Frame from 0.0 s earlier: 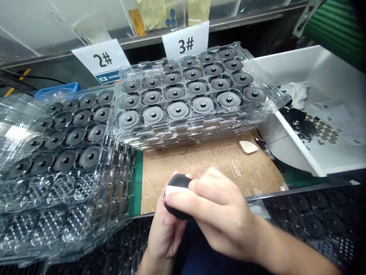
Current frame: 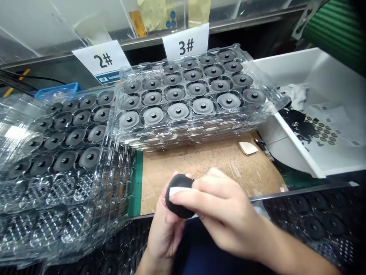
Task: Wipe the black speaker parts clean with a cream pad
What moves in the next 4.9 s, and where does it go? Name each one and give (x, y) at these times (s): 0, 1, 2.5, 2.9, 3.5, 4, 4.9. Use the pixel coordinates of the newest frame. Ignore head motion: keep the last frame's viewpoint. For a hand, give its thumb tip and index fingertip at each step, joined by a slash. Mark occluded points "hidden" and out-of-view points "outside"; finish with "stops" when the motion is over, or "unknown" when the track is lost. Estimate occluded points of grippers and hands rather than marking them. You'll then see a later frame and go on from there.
black speaker part: (181, 196) hidden hidden (188, 213) (188, 194) (192, 203) (201, 219)
cream wedge-shaped pad: (179, 192) hidden (195, 210) (234, 187) (168, 201) (179, 204) (197, 209)
right hand: (199, 205)/(180, 206) (193, 213)/(175, 203) (216, 232)/(192, 222) (236, 183)/(227, 171) (193, 222)/(175, 210) (204, 202)/(184, 208) (218, 211)/(196, 212)

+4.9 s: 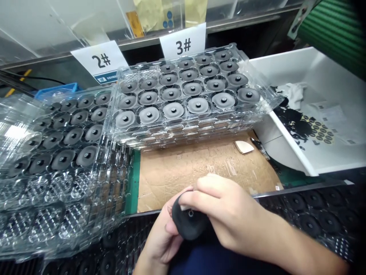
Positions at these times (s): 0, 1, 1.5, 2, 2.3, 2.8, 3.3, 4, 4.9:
black speaker part: (190, 216) (166, 203) (182, 206) (180, 206) (164, 208) (167, 203) (170, 220) (214, 231) (329, 258)
cream wedge-shaped pad: (185, 206) (174, 226) (183, 185) (172, 183) (186, 177) stops
left hand: (179, 225)/(191, 190) (164, 214)/(168, 183) (174, 208)/(178, 184) (166, 209)/(184, 188) (145, 207)/(169, 187) (176, 222)/(138, 184) (181, 243)/(152, 182) (219, 247)/(189, 186) (264, 229)/(253, 224)
right hand: (207, 208)/(185, 209) (168, 221)/(155, 216) (191, 206)/(177, 199) (179, 185)/(166, 181) (187, 174)/(182, 170) (192, 179)/(185, 178) (180, 226)/(175, 219) (235, 245)/(228, 235) (345, 257)/(342, 253)

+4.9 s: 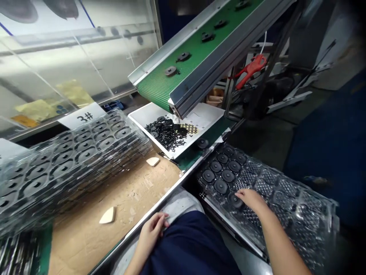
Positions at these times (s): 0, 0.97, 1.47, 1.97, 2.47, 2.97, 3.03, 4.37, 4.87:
black speaker part: hidden hidden (162, 128) (125, 154) (61, 246) outside outside (48, 231) (71, 230)
cream wedge-shaped pad: (108, 216) (108, 216) (108, 216) (108, 216) (108, 216) (107, 225) (107, 228) (6, 253) (62, 213)
right hand: (237, 193)/(238, 192) (160, 129)/(162, 126) (162, 128)/(164, 127) (121, 147)/(130, 157) (67, 225)/(72, 242) (102, 227)/(99, 224) (102, 229)/(100, 226) (15, 244)/(2, 247) (51, 217)/(36, 226)

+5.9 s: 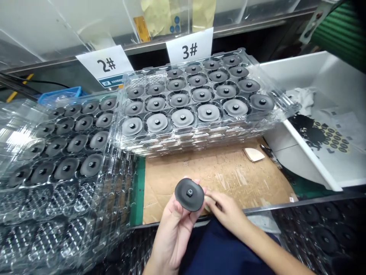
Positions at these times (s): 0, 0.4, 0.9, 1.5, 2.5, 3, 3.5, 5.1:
black speaker part: (189, 195) (181, 207) (186, 206) (191, 205) (191, 210) (213, 226) hidden (210, 235)
cream wedge-shaped pad: (208, 200) (188, 229) (167, 195) (209, 210) (204, 238) (209, 195) (193, 192) (198, 226)
left hand: (179, 197)/(185, 181) (177, 213)/(179, 185) unknown
right hand: (209, 199)/(201, 194) (185, 218)/(168, 214) (190, 223)/(173, 209) (219, 220)/(203, 212) (209, 237)/(190, 227) (233, 222)/(211, 212) (213, 198)/(197, 199) (220, 246)/(199, 246)

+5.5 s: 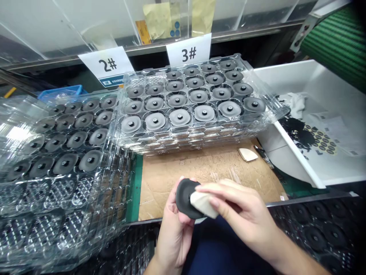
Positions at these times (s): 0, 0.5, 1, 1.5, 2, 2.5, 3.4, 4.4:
black speaker part: (190, 199) (193, 209) (196, 219) (194, 217) (219, 192) (226, 185) (224, 192) (164, 198)
cream wedge-shaped pad: (204, 204) (178, 187) (173, 205) (197, 172) (204, 170) (204, 170) (204, 170) (197, 167)
left hand: (191, 207)/(184, 180) (192, 210)/(190, 183) (187, 216)/(191, 193) (176, 222)/(194, 192) (223, 210)/(191, 173) (212, 184)/(221, 196) (202, 185)/(219, 189) (152, 203)/(167, 188)
right hand: (211, 204)/(197, 197) (192, 200)/(178, 188) (191, 214)/(172, 215) (198, 167)/(192, 165) (229, 184)/(224, 166) (240, 182)/(240, 201) (228, 178)/(230, 193) (198, 170)/(195, 165)

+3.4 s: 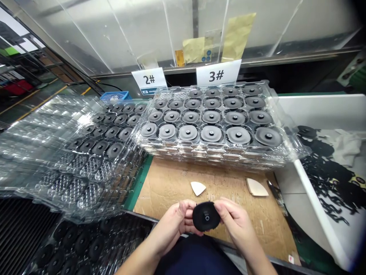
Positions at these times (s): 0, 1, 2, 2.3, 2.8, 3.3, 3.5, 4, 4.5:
black speaker part: (206, 216) (153, 200) (142, 204) (151, 207) (153, 209) (161, 208) (157, 211) (164, 221) hidden
cream wedge-shaped pad: (198, 188) (194, 183) (160, 225) (141, 216) (185, 227) (148, 214) (146, 228) (169, 208) (155, 220)
left hand: (186, 200)/(204, 212) (143, 200)/(158, 192) (136, 215)/(148, 184) (150, 216)/(157, 188) (143, 216)/(163, 190) (159, 218)/(167, 190) (159, 223)/(168, 192) (162, 232)/(175, 201) unknown
right hand: (215, 204)/(214, 220) (195, 186)/(194, 180) (168, 228)/(158, 222) (154, 232)/(138, 224) (193, 227)/(183, 220) (154, 219)/(143, 215) (156, 222)/(145, 218) (178, 230)/(166, 223) (173, 230)/(160, 231)

